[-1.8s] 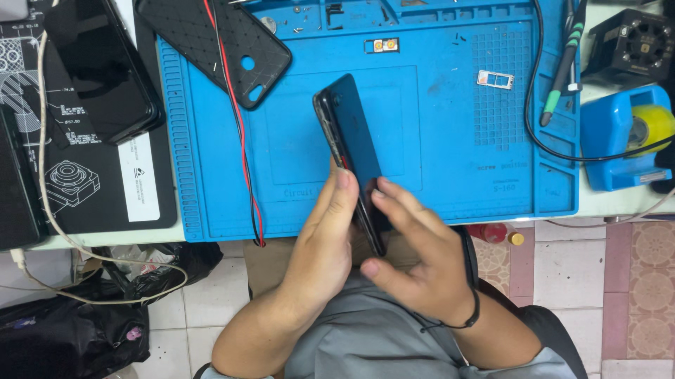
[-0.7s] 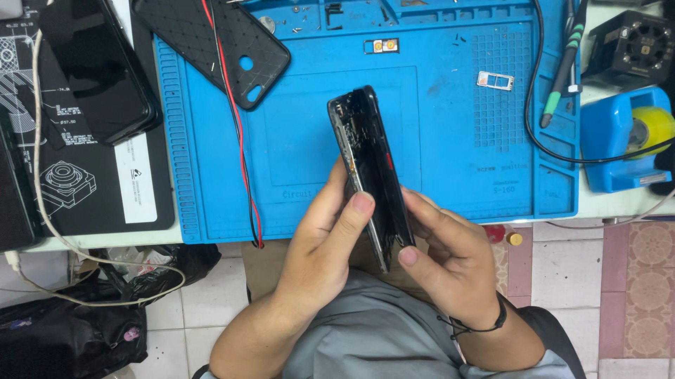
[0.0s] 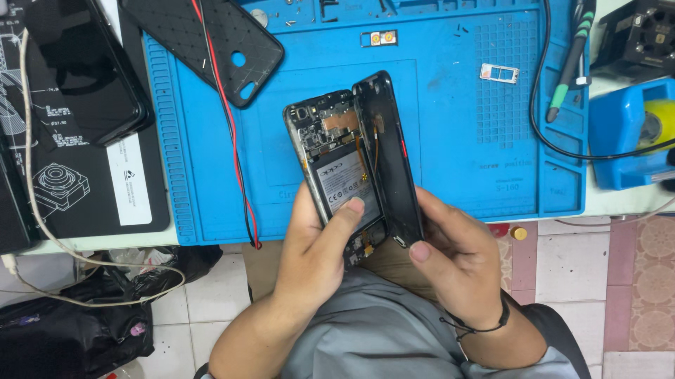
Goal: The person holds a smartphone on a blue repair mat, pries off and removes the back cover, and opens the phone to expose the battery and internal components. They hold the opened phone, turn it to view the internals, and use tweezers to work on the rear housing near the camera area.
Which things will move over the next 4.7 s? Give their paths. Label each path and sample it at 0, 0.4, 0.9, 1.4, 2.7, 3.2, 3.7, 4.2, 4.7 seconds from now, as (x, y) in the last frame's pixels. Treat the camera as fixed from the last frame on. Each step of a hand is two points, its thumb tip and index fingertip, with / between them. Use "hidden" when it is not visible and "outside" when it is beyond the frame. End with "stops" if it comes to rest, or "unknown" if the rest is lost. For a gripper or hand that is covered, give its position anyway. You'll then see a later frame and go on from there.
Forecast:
smartphone body: (335, 177) (329, 188) (325, 208) (322, 236) stops
black phone back cover: (390, 160) (400, 184) (415, 212) (412, 249) (408, 246) stops
left hand: (355, 202)/(353, 168) (344, 223)/(336, 182) (341, 254)/(334, 202) (334, 282)/(335, 214) (328, 280)/(329, 216) stops
right hand: (413, 247)/(418, 191) (429, 284)/(436, 216) (466, 327)/(449, 242) (455, 326)/(453, 300) (444, 325)/(438, 288) (451, 332)/(438, 289) (452, 332)/(446, 290) (457, 336)/(449, 293) (468, 335)/(455, 290)

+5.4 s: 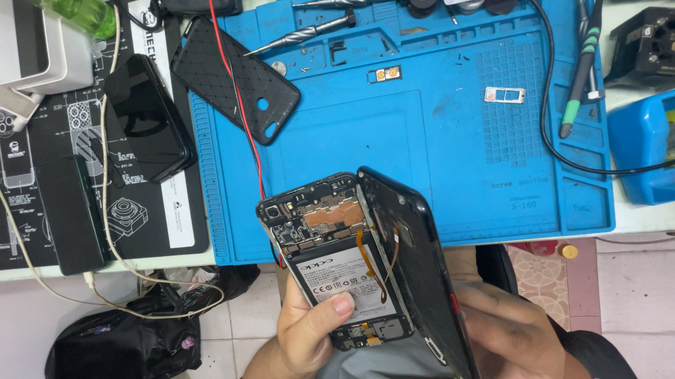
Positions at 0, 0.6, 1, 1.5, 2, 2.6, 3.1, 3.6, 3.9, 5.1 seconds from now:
smartphone body: (335, 261) (336, 261) (333, 262) (334, 264) (334, 262) (335, 262) (336, 261) (320, 275) (328, 262) (346, 261)
black phone back cover: (417, 270) (417, 270) (412, 272) (415, 273) (414, 272) (415, 272) (426, 270) (426, 261) (429, 275) (461, 264)
left hand: (339, 303)/(341, 243) (340, 303)/(341, 244) (339, 307)/(340, 243) (339, 307)/(342, 244) (339, 306)/(341, 246) (339, 305)/(340, 243) (340, 307)/(344, 240) (322, 330)/(329, 241) (328, 309)/(330, 228) (346, 307)/(354, 235)
right hand: (473, 370)/(464, 316) (483, 367)/(460, 321) outside/(467, 324) (467, 378)/(466, 320) (489, 376)/(466, 323) (484, 377)/(463, 322) outside/(473, 324) (468, 351)/(449, 292) outside/(480, 317) (473, 359)/(492, 293)

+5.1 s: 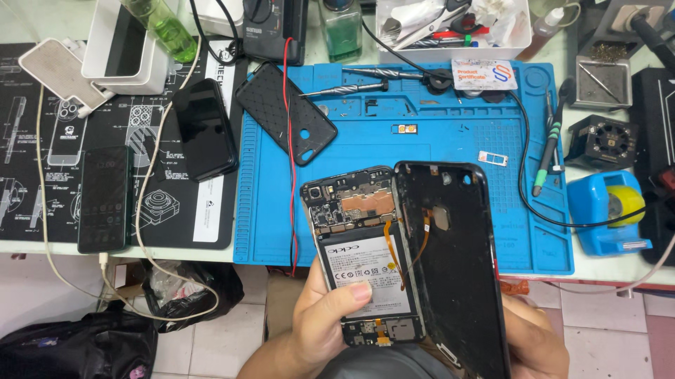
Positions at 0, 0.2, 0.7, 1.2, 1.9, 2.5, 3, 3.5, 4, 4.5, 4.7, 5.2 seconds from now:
smartphone body: (362, 256) (360, 258) (363, 255) (364, 253) (367, 251) (366, 249) (366, 247) (372, 249) stops
black phone back cover: (451, 268) (454, 269) (440, 267) (437, 265) (445, 254) (445, 251) (453, 227) (460, 228) (452, 226) (449, 229) stops
left hand: (358, 291)/(369, 237) (357, 292)/(368, 237) (361, 287)/(371, 237) (363, 288)/(369, 235) (364, 282)/(370, 232) (362, 280)/(371, 231) (367, 276)/(370, 230) (373, 279)/(377, 234) (375, 282)/(389, 233) stops
right hand: (455, 345)/(473, 292) (466, 343)/(468, 289) (442, 357)/(457, 288) (442, 360)/(453, 294) (495, 353)/(476, 286) (472, 330)/(467, 272) (513, 283)/(506, 259) (514, 270)/(509, 248) (483, 254)/(474, 237) (469, 256)/(459, 241) (465, 256)/(454, 241) (459, 254)/(444, 241)

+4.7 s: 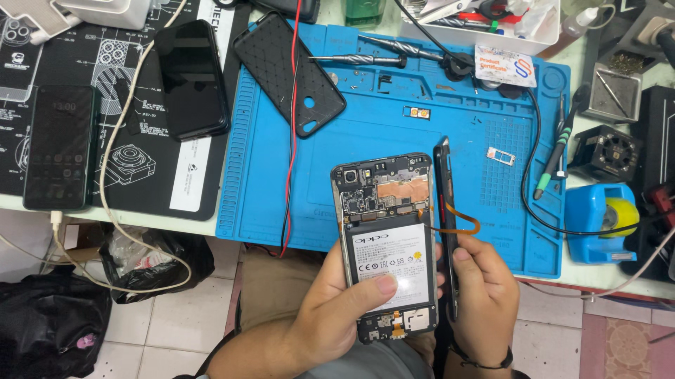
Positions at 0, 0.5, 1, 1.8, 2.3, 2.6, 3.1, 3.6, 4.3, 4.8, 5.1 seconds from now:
smartphone body: (385, 246) (384, 245) (384, 245) (369, 224) (362, 227) (345, 221) (344, 218) (351, 215) (380, 224) (388, 225) (388, 229)
black phone back cover: (446, 227) (442, 224) (442, 225) (448, 214) (398, 224) (376, 218) (378, 217) (381, 214) (392, 215) (398, 216) (412, 211)
left hand: (386, 281)/(403, 226) (385, 280)/(403, 225) (386, 281)/(401, 226) (374, 253)/(379, 208) (355, 235)/(378, 210) (336, 229)/(392, 216) (341, 235)/(394, 223) (348, 233)/(402, 223) (417, 276)/(380, 191) (410, 264)/(386, 192) (405, 265)/(396, 194)
right hand: (461, 255)/(451, 239) (455, 252)/(441, 238) (453, 250)/(439, 237) (482, 290)/(499, 262) (390, 301)/(423, 263) (365, 293)/(396, 259) (369, 288)/(397, 247) (372, 286)/(397, 246) (404, 287)/(410, 243) (406, 287)/(416, 243) (431, 283)/(438, 242)

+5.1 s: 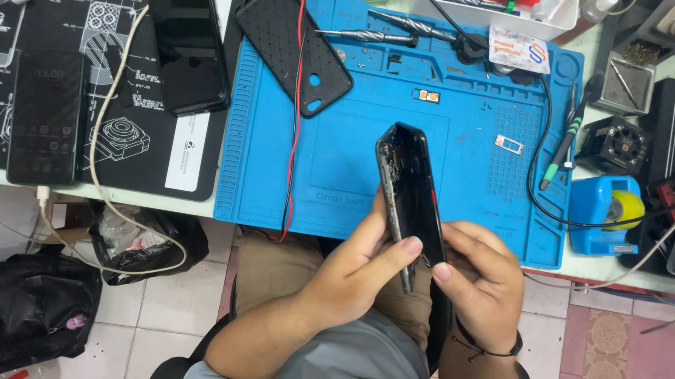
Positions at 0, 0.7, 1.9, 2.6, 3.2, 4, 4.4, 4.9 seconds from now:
smartphone body: (394, 211) (375, 204) (360, 220) (359, 230) stops
black phone back cover: (418, 194) (438, 196) (440, 235) (428, 255) (420, 259) (421, 258) (419, 257) (412, 262)
left hand: (412, 246)/(404, 176) (390, 237)/(384, 192) (374, 265)/(367, 213) (372, 273)/(369, 220) stops
right hand: (434, 267)/(443, 226) (465, 268)/(464, 229) (496, 326)/(477, 271) (449, 319)/(470, 281) (437, 323)/(455, 282) (433, 329)/(455, 285) (435, 325)/(456, 285) (430, 331)/(447, 291)

